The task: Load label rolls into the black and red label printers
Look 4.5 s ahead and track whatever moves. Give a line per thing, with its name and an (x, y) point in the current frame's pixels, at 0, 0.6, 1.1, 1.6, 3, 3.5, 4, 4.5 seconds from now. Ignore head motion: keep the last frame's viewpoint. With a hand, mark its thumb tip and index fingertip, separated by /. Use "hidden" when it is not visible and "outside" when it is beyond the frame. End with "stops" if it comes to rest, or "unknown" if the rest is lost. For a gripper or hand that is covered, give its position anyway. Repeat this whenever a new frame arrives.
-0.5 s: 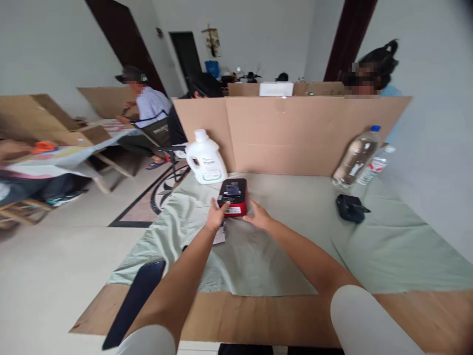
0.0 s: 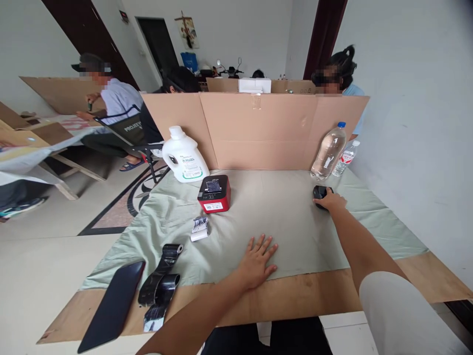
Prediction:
small black label printer: (321, 195) (289, 222) (267, 241) (266, 245) (268, 244) stops
black marbled label roll: hidden hidden hidden hidden hidden (271, 244) (268, 245) (208, 271)
left hand: (276, 267)/(278, 245) (268, 266)/(271, 249) (259, 246)/(260, 236) (254, 243)/(257, 239) (257, 237)/(256, 235) (272, 232)/(271, 230) (270, 234)/(270, 227) (218, 255)/(222, 249)
right hand: (313, 198)/(327, 188) (289, 228)/(301, 211) (261, 249)/(276, 230) (263, 256)/(268, 239) (270, 242)/(277, 221) (283, 239)/(278, 229) (269, 259)/(276, 227) (268, 259)/(276, 226)

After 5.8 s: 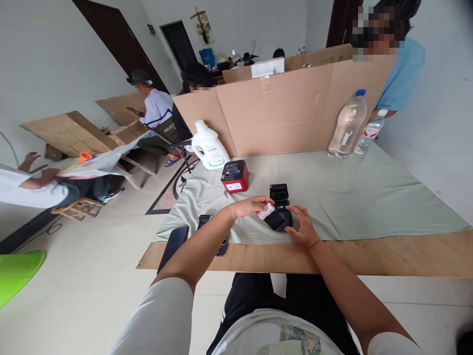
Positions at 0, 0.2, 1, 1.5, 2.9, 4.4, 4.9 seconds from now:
red and black label printer: (235, 177) (235, 177) (235, 177) (235, 177) (235, 177) (235, 177) (245, 175)
small black label printer: (280, 209) (280, 208) (280, 208) (281, 209) (282, 214) (342, 174) (342, 174)
white label roll: (267, 211) (280, 206) (284, 204) (285, 207) hidden hidden hidden
left hand: (270, 209)/(274, 205) (283, 206)/(284, 202) (281, 206)/(284, 203) (281, 207)/(282, 207) (276, 230)/(280, 208) (225, 185)/(224, 183) (237, 177)/(237, 173)
right hand: (285, 228)/(289, 206) (288, 224)/(286, 211) (284, 223)/(282, 215) (284, 223)/(282, 215) (280, 228)/(283, 207) (272, 180)/(275, 169) (249, 184)/(252, 173)

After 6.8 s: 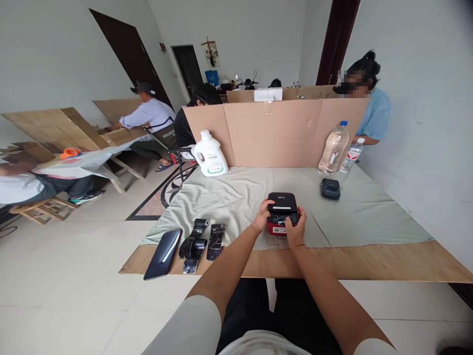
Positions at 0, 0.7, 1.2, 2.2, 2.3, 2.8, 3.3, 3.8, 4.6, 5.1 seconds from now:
black label roll with curled strip: (195, 234) (195, 234) (195, 234) (195, 234) (195, 233) (198, 226) (279, 215) (279, 216) (281, 214) hidden
black label roll with long strip: hidden (284, 207) (285, 209) (213, 226) stops
right hand: (288, 218)/(298, 208) (291, 218)/(296, 211) (299, 223)/(299, 215) (301, 223)/(299, 217) (301, 223)/(299, 217) (300, 225)/(302, 215) (281, 227)/(280, 220) (281, 223)/(279, 219) (283, 220)/(282, 220) (283, 227)/(286, 208)

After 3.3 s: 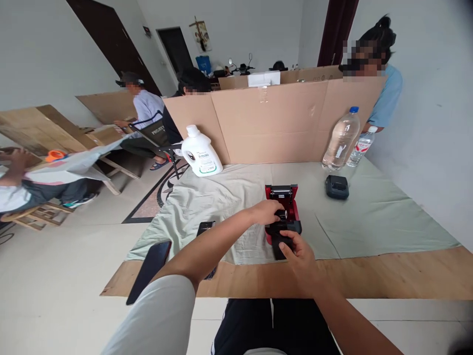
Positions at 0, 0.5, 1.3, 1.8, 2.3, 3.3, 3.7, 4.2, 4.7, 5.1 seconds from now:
red and black label printer: (283, 212) (283, 212) (282, 220) (282, 219) (283, 219) (222, 187) stops
small black label printer: (337, 186) (337, 186) (337, 186) (337, 186) (337, 186) (337, 186) (331, 185) (308, 203) (276, 228) (278, 230)
left hand: (280, 219)/(285, 214) (283, 217)/(285, 212) (275, 200)/(280, 192) (283, 248)/(284, 219) (279, 240)/(279, 213) (216, 191)/(215, 184) (249, 224)/(244, 209) (277, 267)/(283, 247) (265, 236)/(269, 226) (265, 228)/(266, 226)
right hand: (281, 243)/(281, 232) (282, 236)/(280, 230) (284, 234)/(283, 231) (284, 239)/(287, 216) (289, 238)/(293, 216) (232, 203)/(236, 188) (320, 184)/(338, 174) (304, 211)/(320, 196) (270, 240)/(284, 220) (274, 249)/(276, 230)

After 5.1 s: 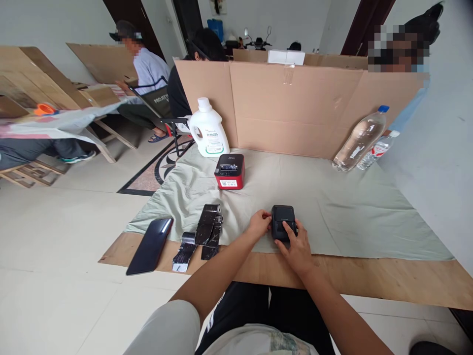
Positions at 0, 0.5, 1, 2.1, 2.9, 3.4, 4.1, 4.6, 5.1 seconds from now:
white label roll: hidden hidden hidden hidden (283, 214) (288, 215) (285, 210) (232, 230) (236, 208)
left hand: (270, 218)/(271, 216) (274, 217)/(269, 216) (279, 221)/(288, 206) (272, 220)/(272, 210) (278, 203)/(273, 196) (284, 218)/(280, 216) (282, 212)/(283, 206) (229, 227)/(233, 224) (213, 227)/(220, 225)
right hand: (278, 239)/(283, 222) (279, 239)/(283, 222) (281, 235)/(288, 220) (289, 222)/(292, 214) (291, 224)/(293, 217) stops

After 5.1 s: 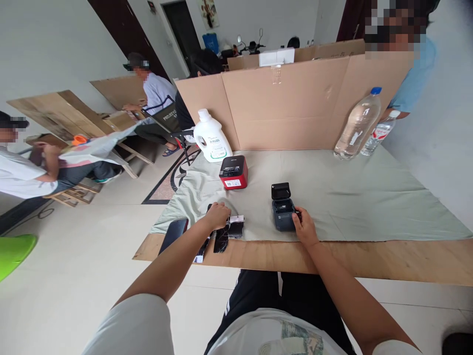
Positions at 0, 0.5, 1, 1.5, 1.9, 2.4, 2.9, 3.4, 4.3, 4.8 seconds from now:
small black label printer: (283, 209) (285, 207) (285, 206) (285, 207) (285, 212) (291, 211) (291, 211) (291, 211) (342, 171) (341, 170)
black marbled label roll: (222, 233) (278, 214) (288, 210) (287, 211) hidden hidden hidden hidden hidden hidden
left hand: (222, 223)/(228, 221) (276, 217)/(284, 212) (284, 208)/(286, 203) (282, 193)/(283, 190) (274, 204)/(278, 197) (283, 202)/(281, 195) (285, 205)/(285, 195) (284, 206)/(283, 196) (283, 234)/(288, 220) (216, 168)/(212, 168)
right hand: (294, 214)/(294, 208) (285, 221)/(293, 207) (295, 220)/(288, 214) (292, 221)/(289, 212) (294, 222)/(294, 210) (299, 215)/(299, 202) (300, 212)/(296, 205) (289, 222)/(298, 205) (336, 180)/(356, 169) (248, 174)/(254, 162)

